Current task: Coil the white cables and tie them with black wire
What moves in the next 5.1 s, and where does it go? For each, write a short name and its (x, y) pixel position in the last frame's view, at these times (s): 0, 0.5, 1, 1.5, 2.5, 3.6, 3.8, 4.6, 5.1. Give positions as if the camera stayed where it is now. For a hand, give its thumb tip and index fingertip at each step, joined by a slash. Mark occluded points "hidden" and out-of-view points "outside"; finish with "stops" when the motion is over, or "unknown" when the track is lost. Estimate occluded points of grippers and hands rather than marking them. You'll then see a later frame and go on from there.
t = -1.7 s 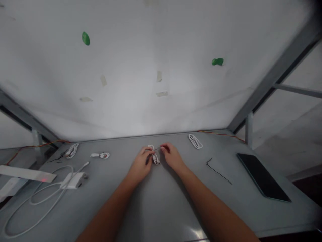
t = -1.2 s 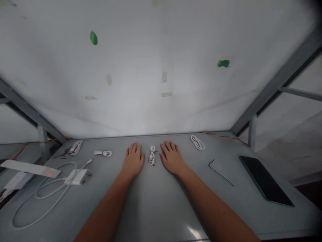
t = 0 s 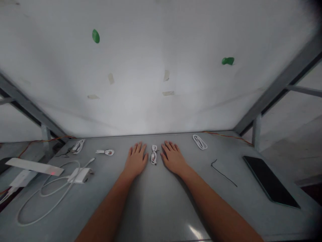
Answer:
white cable: (154, 155) (154, 155) (154, 155) (154, 155) (116, 146) (118, 149) stops
white cable: (200, 142) (200, 142) (200, 142) (200, 142) (172, 144) (157, 153) (158, 153) (158, 156) (152, 148)
left hand: (146, 154)/(146, 145) (147, 154)/(146, 145) (147, 154)/(146, 145) (147, 154)/(146, 145) (132, 148)/(133, 147) (157, 152)/(155, 154) (157, 152)/(156, 153) (155, 162)/(157, 148) (121, 143)/(120, 140)
right hand: (162, 153)/(162, 145) (162, 153)/(162, 145) (162, 153)/(162, 145) (163, 153)/(162, 145) (174, 150)/(171, 148) (158, 154)/(160, 151) (158, 155)/(161, 148) (160, 157)/(161, 151) (181, 141)/(181, 143)

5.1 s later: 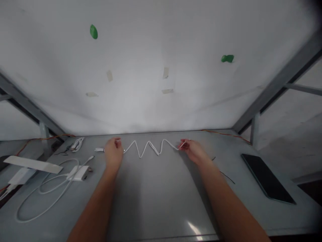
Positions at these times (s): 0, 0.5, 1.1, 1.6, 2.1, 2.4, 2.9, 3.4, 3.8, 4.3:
white cable: (151, 146) (154, 144) (155, 146) (156, 146) (157, 150) (161, 157) (156, 154) (152, 151) stops
right hand: (180, 139)/(180, 142) (215, 132)/(212, 134) (163, 151)/(161, 151) (162, 151)/(161, 150) (179, 142)/(181, 143) (168, 156)/(172, 155) (156, 149)/(155, 151) (155, 142)/(153, 148) (155, 143)/(152, 148) (155, 142)/(154, 149)

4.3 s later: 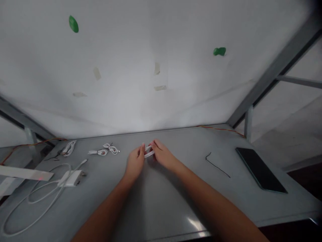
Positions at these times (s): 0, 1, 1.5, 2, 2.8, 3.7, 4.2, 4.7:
white cable: (149, 151) (151, 147) (156, 149) (151, 148) (144, 147) (146, 148) (144, 153) (143, 149)
black wire tie: (217, 167) (170, 146) (153, 139) (147, 149) hidden hidden hidden hidden
left hand: (145, 144)/(146, 156) (147, 145)/(150, 150) (150, 147)/(153, 153) unknown

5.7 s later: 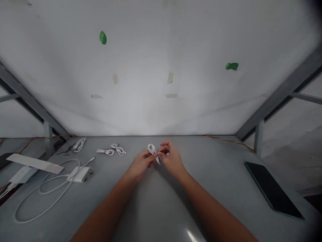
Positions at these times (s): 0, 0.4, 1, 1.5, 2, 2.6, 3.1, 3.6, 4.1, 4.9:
white cable: (118, 149) (118, 149) (118, 149) (118, 149) (118, 149) (118, 149) (118, 149) (118, 149) (118, 149) (156, 150)
white cable: (153, 153) (157, 155) (157, 154) (157, 154) (157, 154) (157, 154) (157, 154) (150, 156) (105, 145) (105, 145)
black wire tie: hidden hidden (162, 151) (162, 151) (162, 151) (162, 151) (162, 151) (153, 149) (107, 139) (101, 141)
left hand: (157, 154)/(158, 156) (153, 159)/(162, 155) (147, 154)/(148, 147) (148, 155)/(147, 146) (148, 154)/(147, 146) (148, 154)/(147, 146) (147, 158)/(152, 146) (149, 162)/(153, 156) (111, 147)/(107, 143) (155, 155)/(152, 159)
right hand: (159, 153)/(161, 146) (160, 154)/(164, 148) (169, 152)/(167, 143) (166, 155)/(166, 145) unknown

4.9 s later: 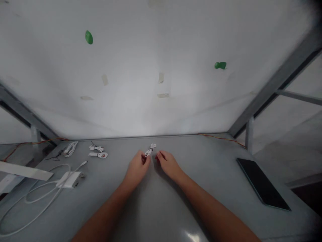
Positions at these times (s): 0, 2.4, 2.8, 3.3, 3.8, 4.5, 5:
white cable: (150, 151) (136, 156) (143, 156) (153, 156) (182, 142) stops
white cable: (100, 155) (100, 155) (100, 155) (100, 155) (117, 156) (143, 159) (151, 159)
black wire tie: hidden hidden (194, 149) (203, 167) stops
left hand: (150, 156)/(147, 160) (141, 148)/(141, 154) (146, 151)/(146, 154) (138, 148)/(140, 152) (106, 158)/(107, 156) (142, 162)/(142, 159) (155, 157)/(151, 155)

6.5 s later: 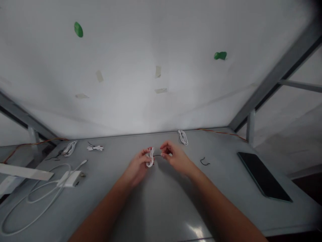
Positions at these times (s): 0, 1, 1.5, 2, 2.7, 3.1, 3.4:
white cable: (150, 157) (147, 159) (152, 164) (145, 162) (167, 143) (171, 142) (171, 142)
white cable: (96, 148) (96, 148) (96, 148) (96, 148) (93, 148) (120, 145) (138, 146)
black wire tie: (91, 144) (91, 144) (91, 144) (91, 144) (89, 145) (115, 145) (135, 145)
black wire tie: (157, 155) (158, 152) (162, 156) (211, 181) stops
left hand: (153, 159)/(150, 153) (155, 154)/(156, 160) (160, 162)/(159, 169) (145, 147)/(145, 147) (109, 147)/(101, 143) (119, 149)/(120, 147) (138, 149)/(139, 146)
right hand: (162, 154)/(161, 149) (164, 152)/(163, 154) (168, 151)/(167, 154) unknown

